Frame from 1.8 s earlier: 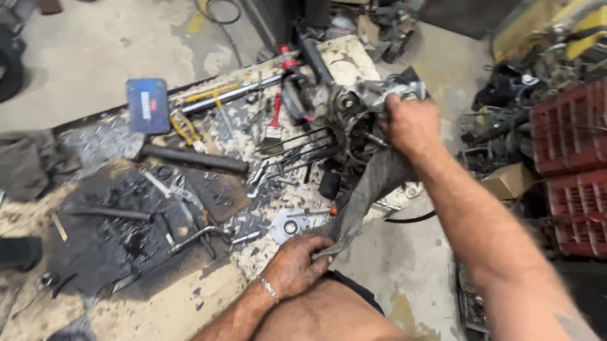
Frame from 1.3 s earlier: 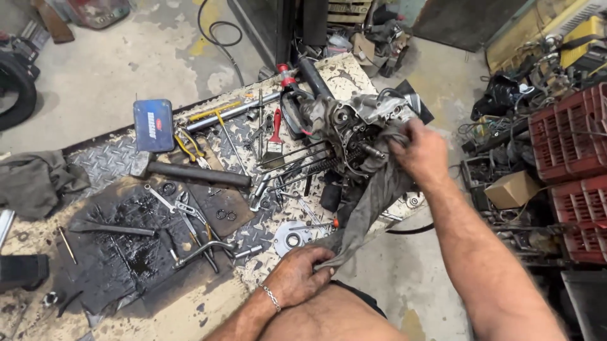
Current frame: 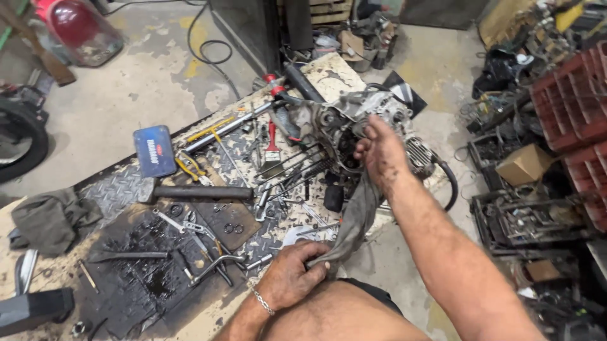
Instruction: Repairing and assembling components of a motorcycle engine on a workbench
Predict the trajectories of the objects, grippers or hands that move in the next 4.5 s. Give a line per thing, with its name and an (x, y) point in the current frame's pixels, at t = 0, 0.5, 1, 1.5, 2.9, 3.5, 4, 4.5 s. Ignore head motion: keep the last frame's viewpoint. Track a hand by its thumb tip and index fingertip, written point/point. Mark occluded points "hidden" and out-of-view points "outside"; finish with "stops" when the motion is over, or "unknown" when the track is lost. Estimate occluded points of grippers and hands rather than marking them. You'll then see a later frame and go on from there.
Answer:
grey oily rag: (358, 213) (365, 197) (369, 181) (368, 166) (445, 219) (367, 215) stops
left hand: (324, 267)/(332, 254) (329, 268)/(335, 256) (324, 266)/(331, 251) (363, 248)/(365, 235) (380, 263)/(394, 251) (350, 269)/(358, 253) (349, 257)/(354, 243) (346, 263)/(355, 245)
right hand: (369, 114)/(368, 118) (350, 164)/(345, 152) (342, 194)/(346, 160) (351, 202)/(355, 174) (529, 187)/(540, 205) (363, 186)/(359, 162) (357, 190)/(355, 162) (386, 184)/(374, 158)

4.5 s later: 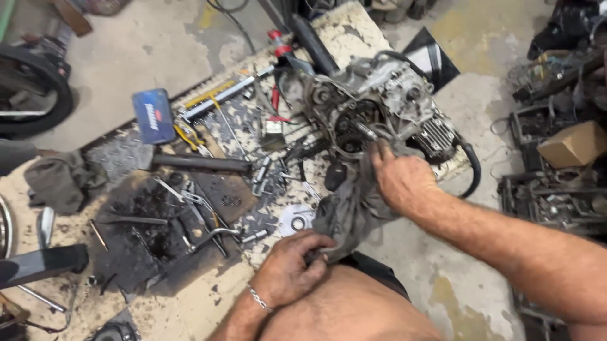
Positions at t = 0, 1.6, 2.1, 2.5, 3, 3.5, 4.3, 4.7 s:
grey oily rag: (356, 204) (196, 241) (141, 290) (125, 285) (134, 295) stops
round silver cover plate: (297, 222) (297, 222) (297, 222) (295, 222) (299, 222) (278, 251) (356, 195) (386, 142)
left hand: (319, 264)/(333, 245) (171, 308)/(157, 279) (138, 304)/(119, 316) (146, 295)/(120, 288) (214, 337)/(210, 330) (261, 249)/(264, 245) (288, 236)/(292, 226) (307, 215)/(309, 207)
right hand: (383, 176)/(374, 143) (299, 236)/(291, 205) (311, 266)/(314, 253) (299, 239)/(297, 228) (310, 234)/(314, 230) (294, 249)/(296, 249) (377, 201)/(379, 186) (413, 141)/(414, 124)

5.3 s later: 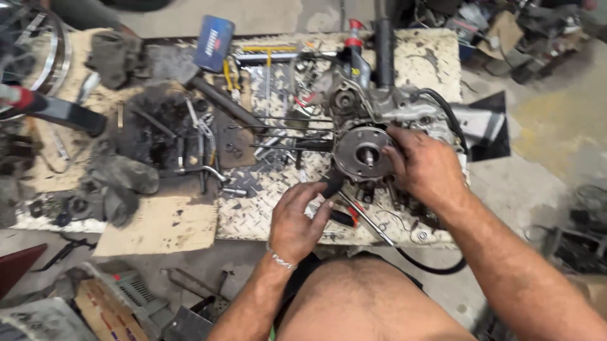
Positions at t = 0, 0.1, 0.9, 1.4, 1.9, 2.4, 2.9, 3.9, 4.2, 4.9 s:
round silver cover plate: (365, 154) (365, 153) (368, 151) (368, 147) (371, 146) (371, 144) (371, 138) (374, 148) (372, 143) (382, 143)
left hand: (331, 202)/(326, 185) (334, 194)/(332, 172) (355, 167)/(360, 130) (357, 161)/(358, 130) (352, 161)/(334, 115) (346, 152)/(312, 129) (344, 154)/(322, 130) (352, 145)/(323, 133) (348, 143)/(325, 133) (348, 143)/(323, 113)
right hand: (388, 151)/(388, 132) (387, 151)/(389, 132) (386, 143)/(392, 137) (387, 139)/(394, 135) (388, 147)/(398, 124) (390, 153)/(426, 97) (393, 152)/(424, 99) (395, 146)/(423, 105) (395, 150)/(426, 97) (408, 151)/(448, 97)

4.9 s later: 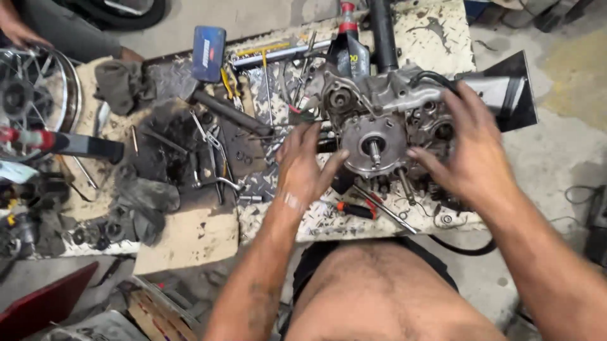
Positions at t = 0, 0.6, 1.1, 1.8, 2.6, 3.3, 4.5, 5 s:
grey oily rag: (144, 202) (144, 202) (106, 210) (236, 206) (252, 213) stops
round metal cup of bolts: hidden hidden outside outside outside outside (23, 244) (1, 244)
left hand: (346, 152)/(318, 122) (278, 327)/(271, 322) (144, 236)/(103, 225) (160, 276)/(158, 243) (65, 259)/(69, 255) (60, 247)/(64, 245) (15, 255)/(17, 258) outside
right hand: (410, 152)/(446, 88) (437, 260)/(437, 257) (365, 259)/(370, 250) (220, 234)/(216, 219) (162, 252)/(164, 230) unknown

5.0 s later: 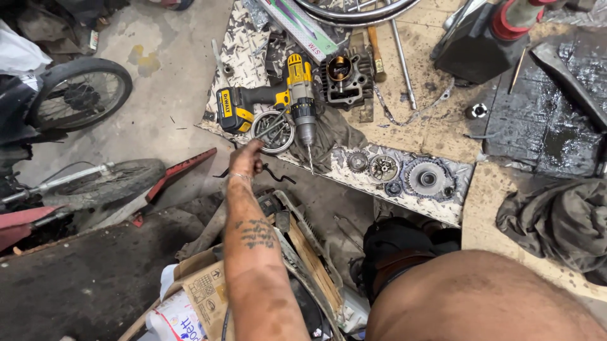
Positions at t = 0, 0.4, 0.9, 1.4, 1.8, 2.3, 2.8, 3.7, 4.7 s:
round metal cup of bolts: (272, 132) (257, 144) (399, 174) (523, 205) (517, 204) stops
long steel bolt: hidden hidden hidden hidden hidden hidden (561, 199) (540, 190) (557, 201)
left hand: (263, 143)/(260, 152) (251, 158)/(254, 163) (384, 190)/(381, 187) (512, 209)/(498, 204) (482, 190)/(480, 181) (507, 207)/(500, 200) (515, 171)/(509, 174) (536, 212)/(532, 212) (535, 195)/(535, 182)

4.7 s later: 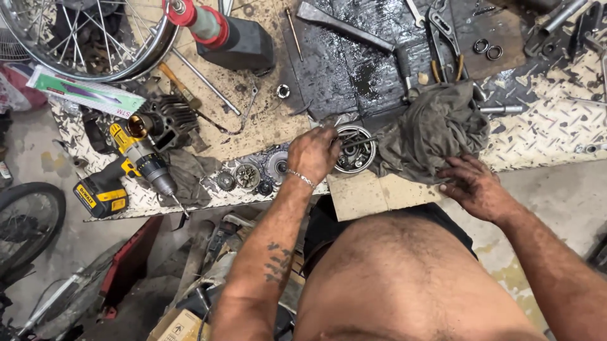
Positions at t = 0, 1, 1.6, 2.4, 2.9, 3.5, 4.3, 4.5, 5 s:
long steel bolt: (353, 142) (344, 131) (340, 130) (335, 129) (328, 123) stops
left hand: (341, 144)/(338, 132) (338, 142)/(332, 137) (362, 118)/(365, 118) (325, 150)/(324, 147) (334, 155)/(331, 148) (345, 147)/(346, 150) (343, 196)/(345, 188) (323, 217)/(324, 211) (257, 219)/(257, 218)
right hand: (443, 190)/(440, 176) (443, 190)/(440, 176) (442, 190)/(439, 177) (443, 190)/(438, 177) (443, 190)/(438, 177) (442, 191)/(437, 177) (444, 189)/(439, 175) (437, 175)/(443, 172) (395, 146)/(410, 177)

